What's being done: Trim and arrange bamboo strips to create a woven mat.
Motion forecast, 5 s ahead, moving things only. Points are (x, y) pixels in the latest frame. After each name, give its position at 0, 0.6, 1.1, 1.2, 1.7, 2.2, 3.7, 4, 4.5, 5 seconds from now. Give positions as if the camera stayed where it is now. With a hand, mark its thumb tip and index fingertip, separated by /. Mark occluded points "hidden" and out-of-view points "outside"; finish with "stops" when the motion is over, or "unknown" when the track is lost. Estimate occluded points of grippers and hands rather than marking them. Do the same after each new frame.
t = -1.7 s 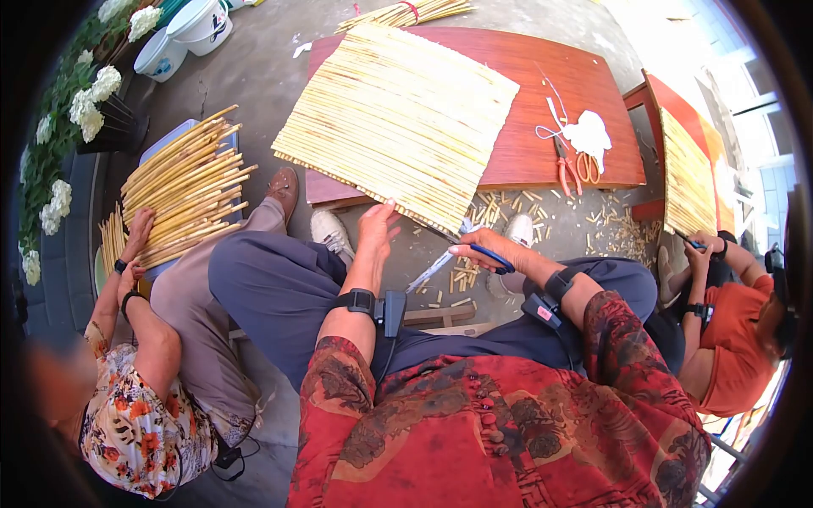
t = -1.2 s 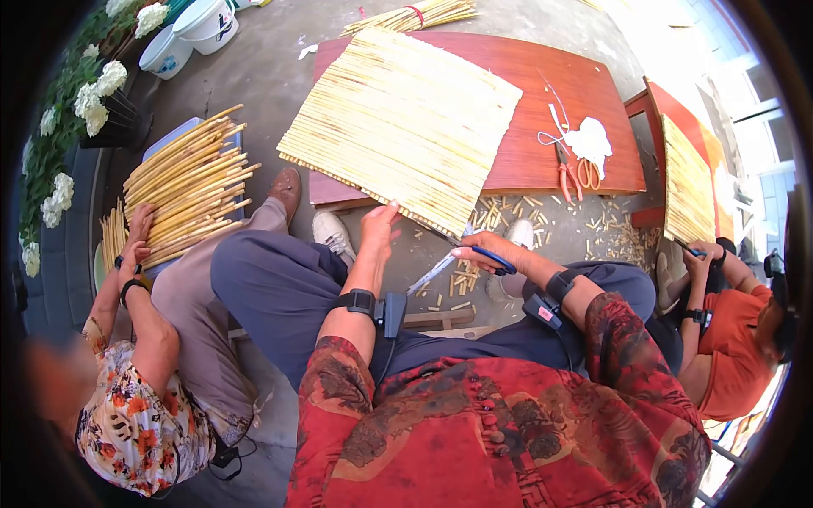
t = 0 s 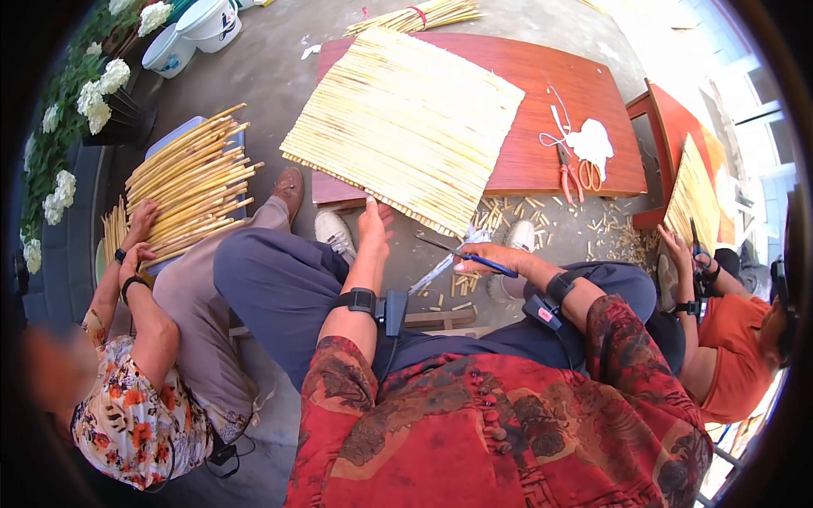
woven bamboo mat: (405, 124) (410, 123) (410, 123) (410, 123) (410, 123) (408, 122) (400, 131) (414, 137) (411, 134) (424, 134)
blue-handled scissors: (467, 255) (490, 272) (477, 257) (477, 256) (475, 256) (474, 258) (529, 195) (527, 202) (518, 217) (516, 193)
left hand: (367, 197)/(382, 205) (397, 212)/(400, 216) (395, 200)/(397, 204) (394, 200)/(396, 204) (395, 203)/(394, 205) (379, 200)/(388, 205) (356, 192)/(338, 161) (429, 229)/(432, 184) (402, 213)/(427, 184) (433, 232)/(452, 205)
right hand: (457, 273)/(459, 266) (479, 282)/(484, 266) (470, 272)/(478, 250) (468, 273)/(476, 250) (464, 268)/(473, 245) (470, 274)/(477, 257) (516, 203)/(528, 198) (516, 207)/(526, 205) (509, 213)/(510, 216) (511, 205)/(521, 198)

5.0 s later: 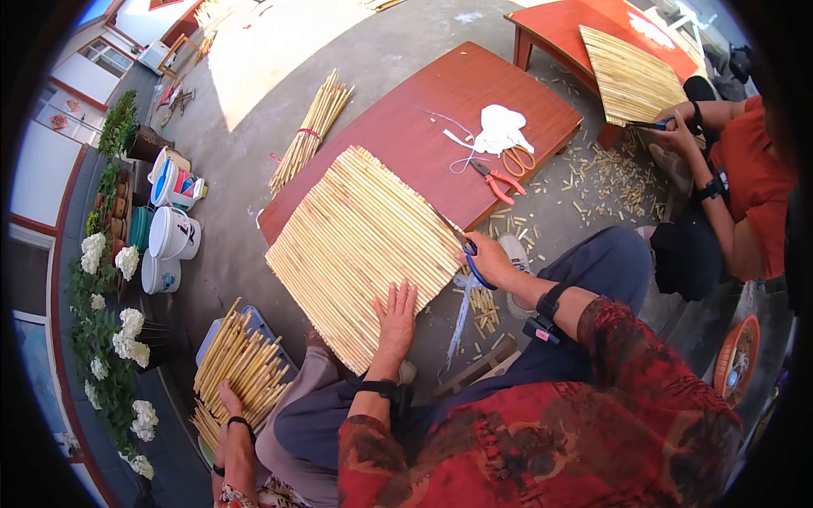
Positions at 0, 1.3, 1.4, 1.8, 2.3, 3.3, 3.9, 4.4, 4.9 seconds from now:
woven bamboo mat: (365, 251) (355, 255) (358, 258) (360, 262) (381, 248) (371, 256) (373, 255) (349, 272) (370, 257)
blue-handled scissors: (464, 243) (460, 245) (469, 254) (477, 257) (467, 277) (470, 274) (462, 265) (478, 251) (484, 246)
left hand: (421, 317)/(420, 289) (386, 271)/(362, 256) (388, 272)/(363, 256) (360, 291)/(345, 280) (337, 330)/(353, 335) (281, 289)/(269, 283) (375, 330)/(381, 331) (319, 340)/(319, 330) (305, 305)/(305, 297)
right hand: (464, 258)/(472, 242) (454, 262)/(465, 244) (461, 272)/(472, 255) (462, 267)/(472, 254) (459, 289)/(467, 271) (459, 288)/(472, 270) (456, 279)/(468, 263) (468, 260)/(480, 246) (474, 259)/(488, 243)

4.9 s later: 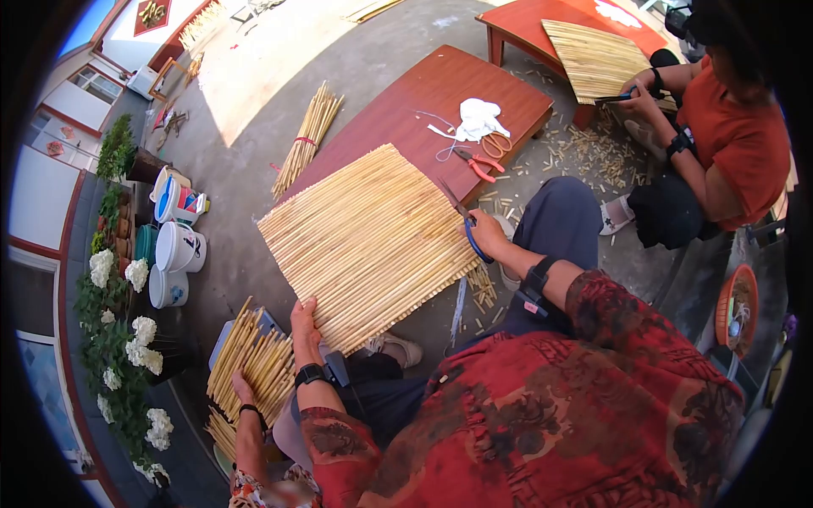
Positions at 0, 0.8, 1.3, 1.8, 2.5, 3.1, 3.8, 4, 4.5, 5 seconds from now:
woven bamboo mat: (366, 243) (379, 219) (372, 226) (370, 222) (363, 227) (364, 228) (365, 229) (365, 229) (366, 230) hidden
blue-handled scissors: (466, 217) (472, 230) (468, 251) (465, 244) (486, 276) (472, 276) (468, 274) stops
left hand: (311, 292)/(310, 287) (386, 259)/(364, 248) (390, 235)/(368, 227) (383, 236)/(363, 224) (363, 248)/(342, 243) (361, 247)/(340, 241) unknown
right hand: (459, 229)/(470, 215) (461, 235)/(472, 221) (467, 256)/(472, 237) (462, 258)/(467, 243) (478, 294)/(483, 278) (463, 289)/(466, 279) (460, 288)/(464, 277) (460, 285)/(465, 277) (459, 287)/(468, 282) (452, 288)/(469, 283)

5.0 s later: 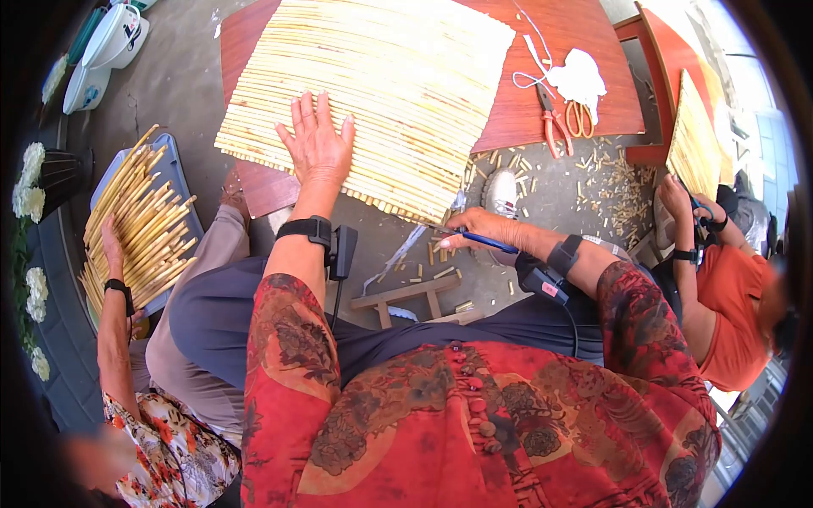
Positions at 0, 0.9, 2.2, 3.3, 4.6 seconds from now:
blue-handled scissors: (462, 232) (454, 232) (447, 233) (432, 231) (462, 244)
right hand: (442, 247)/(456, 243) (435, 241)/(452, 250) (432, 236)/(442, 253) (425, 235)/(428, 252) (446, 259)/(453, 233)

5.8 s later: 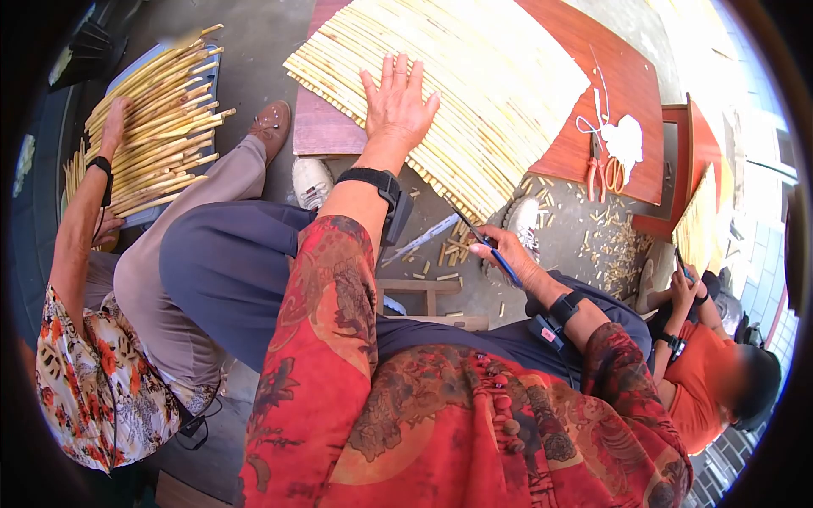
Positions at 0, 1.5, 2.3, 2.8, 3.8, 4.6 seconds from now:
blue-handled scissors: (484, 243) (478, 243) (468, 229) (468, 226) (500, 251) (492, 247)
right hand: (471, 250)/(475, 236) (464, 252)/(468, 239) (466, 228)/(451, 238) (460, 231)/(463, 240) (490, 268)/(500, 243) (476, 260)/(490, 236)

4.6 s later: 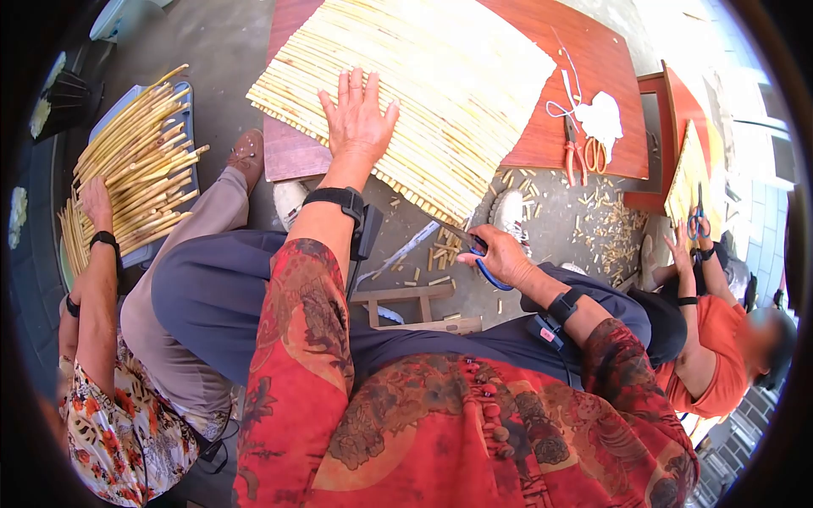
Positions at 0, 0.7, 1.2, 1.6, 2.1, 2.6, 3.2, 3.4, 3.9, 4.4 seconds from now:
blue-handled scissors: (475, 246) (472, 244) (468, 247) (473, 246) (459, 236) (456, 239) (449, 230) stops
right hand: (460, 262)/(472, 236) (456, 257)/(468, 237) (463, 271)/(473, 248) (457, 256)/(470, 234) (443, 253)/(456, 239) (448, 241)/(458, 257) (446, 229)/(450, 250) (442, 229)/(450, 247) (440, 231)/(454, 248) (438, 235)/(447, 238)

